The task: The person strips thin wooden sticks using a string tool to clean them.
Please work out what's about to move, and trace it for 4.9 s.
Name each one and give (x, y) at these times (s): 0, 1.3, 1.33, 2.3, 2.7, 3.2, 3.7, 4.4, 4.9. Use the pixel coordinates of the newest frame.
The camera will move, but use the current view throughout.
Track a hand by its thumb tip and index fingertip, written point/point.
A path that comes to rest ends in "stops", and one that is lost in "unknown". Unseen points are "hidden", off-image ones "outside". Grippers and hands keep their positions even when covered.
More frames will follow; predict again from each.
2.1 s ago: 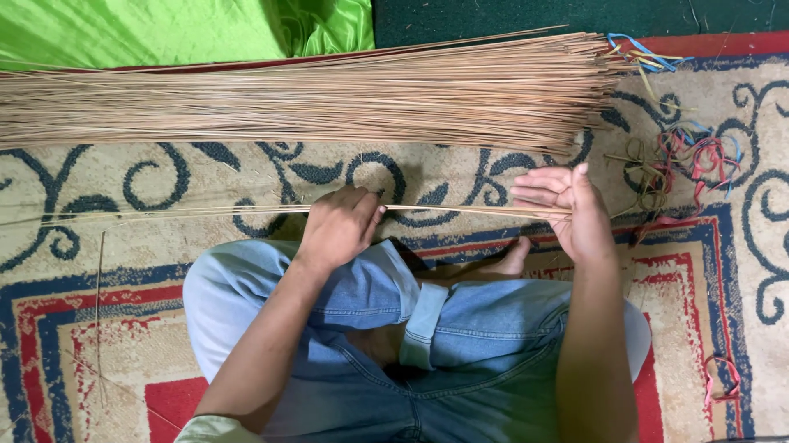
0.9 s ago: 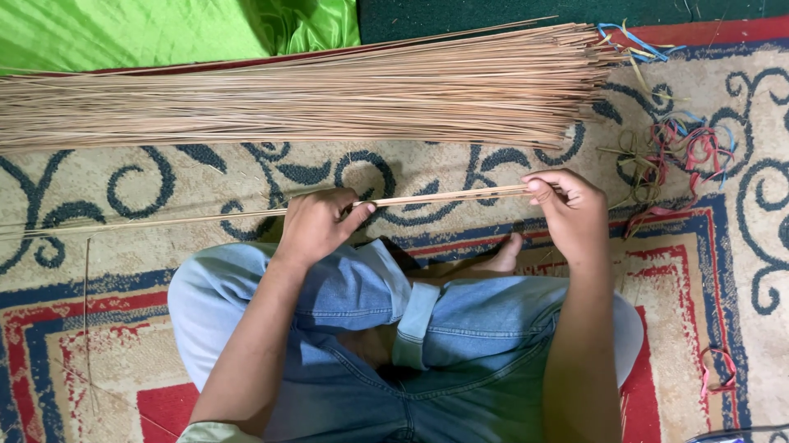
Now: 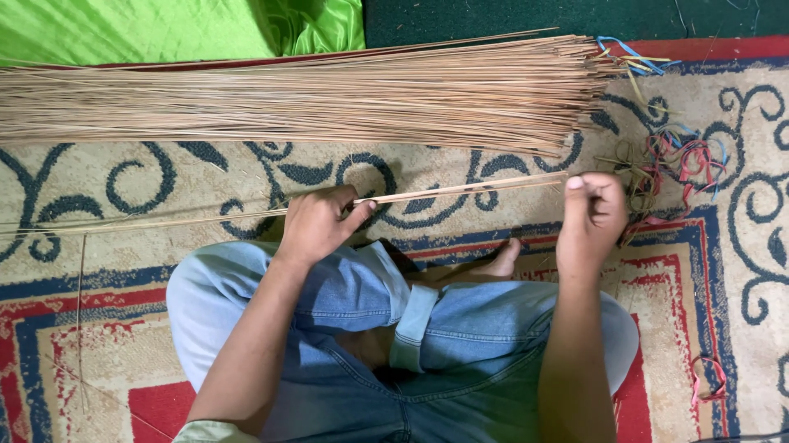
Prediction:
small bunch of thin wooden sticks: (279, 212) (281, 213) (281, 213) (280, 214) (279, 218) (279, 219) (272, 208) (281, 197) (271, 194)
left hand: (373, 207)/(352, 212) (372, 201)/(354, 208) (371, 201)/(353, 208) (368, 200)/(349, 217) (372, 204)/(350, 220) (377, 206)/(364, 214) (368, 207)/(354, 214) (364, 203)/(346, 207) (355, 190)/(343, 192)
right hand: (575, 178)/(573, 180) (485, 199)/(479, 201) (490, 198)/(483, 204) (507, 197)/(497, 197) (553, 183)/(550, 144) (573, 170)/(573, 158) (621, 176)/(625, 162) (645, 176)/(586, 154) (514, 185)/(514, 215)

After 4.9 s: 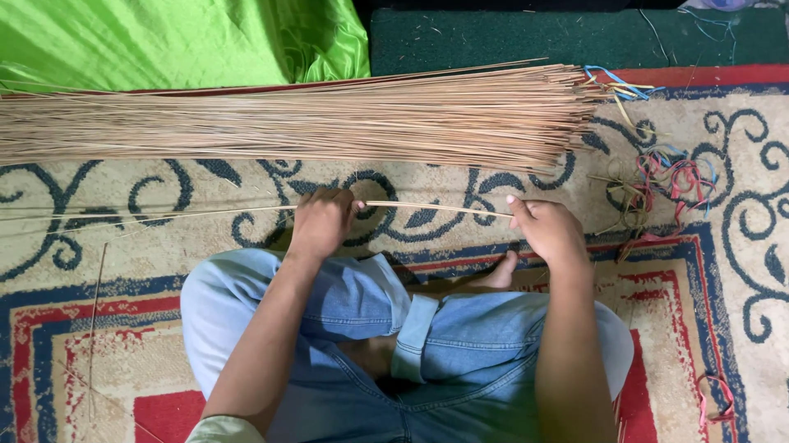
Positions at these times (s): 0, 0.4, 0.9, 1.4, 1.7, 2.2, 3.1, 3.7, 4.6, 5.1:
small bunch of thin wooden sticks: (281, 208) (274, 210) (277, 210) (268, 209) (266, 210) (267, 211) (261, 208) (250, 211) stops
left hand: (360, 205)/(349, 207) (365, 211)/(356, 212) (366, 215)/(352, 217) (365, 219)/(356, 218) (357, 220)/(356, 219) (358, 217)/(360, 216) (365, 214)/(361, 200) (368, 188)/(363, 167) (350, 173)/(356, 164) (329, 242)/(321, 245)
right hand: (509, 198)/(510, 228) (485, 214)/(491, 235) (451, 218)/(454, 229) (476, 236)/(472, 239) (470, 236)/(466, 237) (468, 231)/(466, 227) (456, 223)/(458, 214) (458, 213)/(458, 194) (485, 182)/(487, 178) (501, 258)/(499, 252)

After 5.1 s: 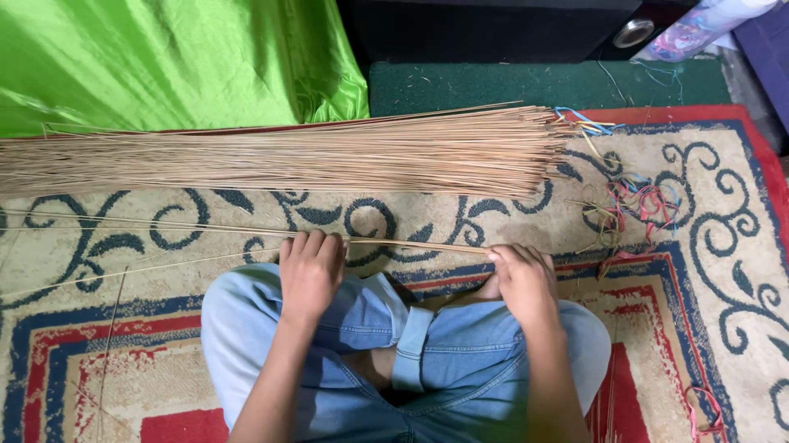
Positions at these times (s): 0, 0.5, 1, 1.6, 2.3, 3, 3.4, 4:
single thin wooden stick: (265, 251) (287, 309) (352, 307) (367, 322) (380, 326) (397, 334) (403, 336) (354, 318)
left hand: (343, 243)/(336, 246) (397, 322)/(386, 326) (380, 314)/(369, 324) (385, 325)/(372, 331) (367, 326)/(355, 333) (394, 335)/(384, 338) (433, 339)/(418, 342) (410, 325)/(401, 321)
right hand: (491, 258)/(489, 254) (496, 336)/(485, 328) (489, 334)/(485, 324) (490, 332)/(486, 328) (482, 332)/(477, 329) (458, 338)/(456, 334) (451, 341)/(449, 338) (466, 333)/(461, 326)

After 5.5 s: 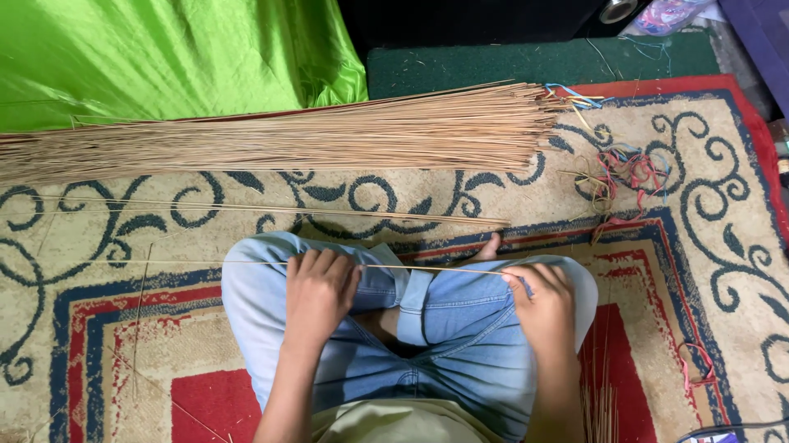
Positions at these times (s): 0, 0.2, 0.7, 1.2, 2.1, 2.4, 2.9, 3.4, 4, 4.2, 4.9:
single thin wooden stick: (308, 263) (304, 263) (402, 277) (474, 281) (533, 302) (541, 304) (542, 300) (547, 305) (560, 319) stops
left hand: (359, 266)/(349, 272) (351, 262)/(340, 268) (386, 274)/(372, 282) (361, 274)/(349, 279) (365, 279)/(351, 290) (361, 277)/(349, 286) (355, 281)/(350, 287) (354, 280)/(353, 288) (372, 286)/(367, 291) (377, 284)/(372, 294) (371, 284)/(370, 288)
right hand: (506, 276)/(505, 274) (501, 276)/(500, 271) (472, 281)/(475, 284) (505, 288)/(499, 285) (484, 286)/(485, 286) (473, 289)/(474, 289) (477, 288)/(470, 287) (477, 286)/(474, 287) (442, 296)/(435, 296) (444, 296)/(437, 296) (447, 295)/(441, 299)

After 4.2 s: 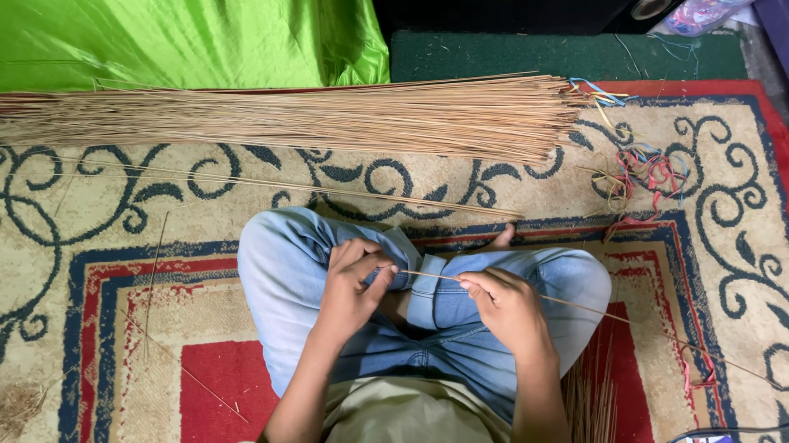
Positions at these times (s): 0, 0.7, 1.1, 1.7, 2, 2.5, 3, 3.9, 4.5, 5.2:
left hand: (396, 264)/(391, 274) (390, 264)/(388, 268) (408, 266)/(403, 273) (366, 256)/(366, 253) (381, 264)/(384, 261) (379, 262)/(378, 270) (395, 269)/(393, 277) (400, 270)/(398, 273) (399, 266)/(402, 271) (410, 266)/(407, 274)

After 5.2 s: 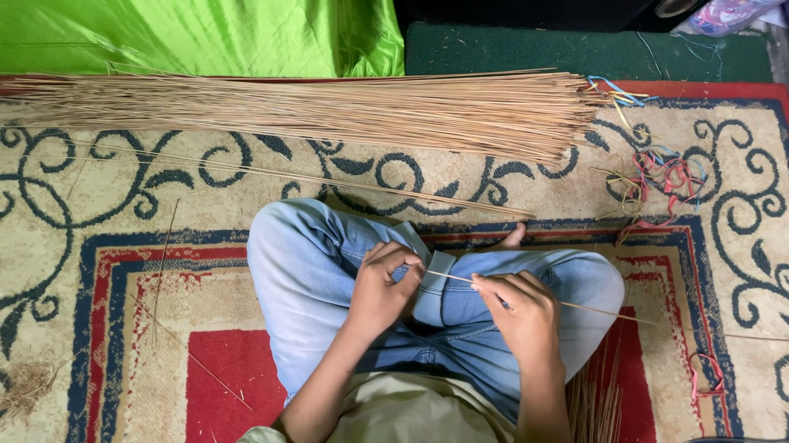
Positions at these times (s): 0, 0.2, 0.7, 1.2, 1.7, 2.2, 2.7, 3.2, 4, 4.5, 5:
single thin wooden stick: (592, 310) (593, 309) (592, 307) (592, 319) (591, 320) (593, 317) (580, 313) (560, 305) (553, 297) (552, 280) (562, 299)
left hand: (422, 264)/(419, 273) (410, 259)/(412, 264) (407, 260)/(404, 263) (415, 268)/(413, 274) (414, 268)/(411, 278) (421, 275)/(419, 280) (401, 265)/(405, 272) (373, 255)/(379, 260) (362, 245)/(368, 250) (370, 246)/(378, 249) (351, 238)/(358, 242)
right hand: (480, 280)/(470, 281) (479, 280)/(470, 281) (478, 277)/(471, 276) (428, 284)/(422, 268) (435, 277)/(426, 280) (442, 279)/(436, 282) (456, 275)/(450, 279) (482, 271)/(476, 275) (482, 217)/(482, 230) (479, 204)/(474, 200) (480, 279)/(469, 271)

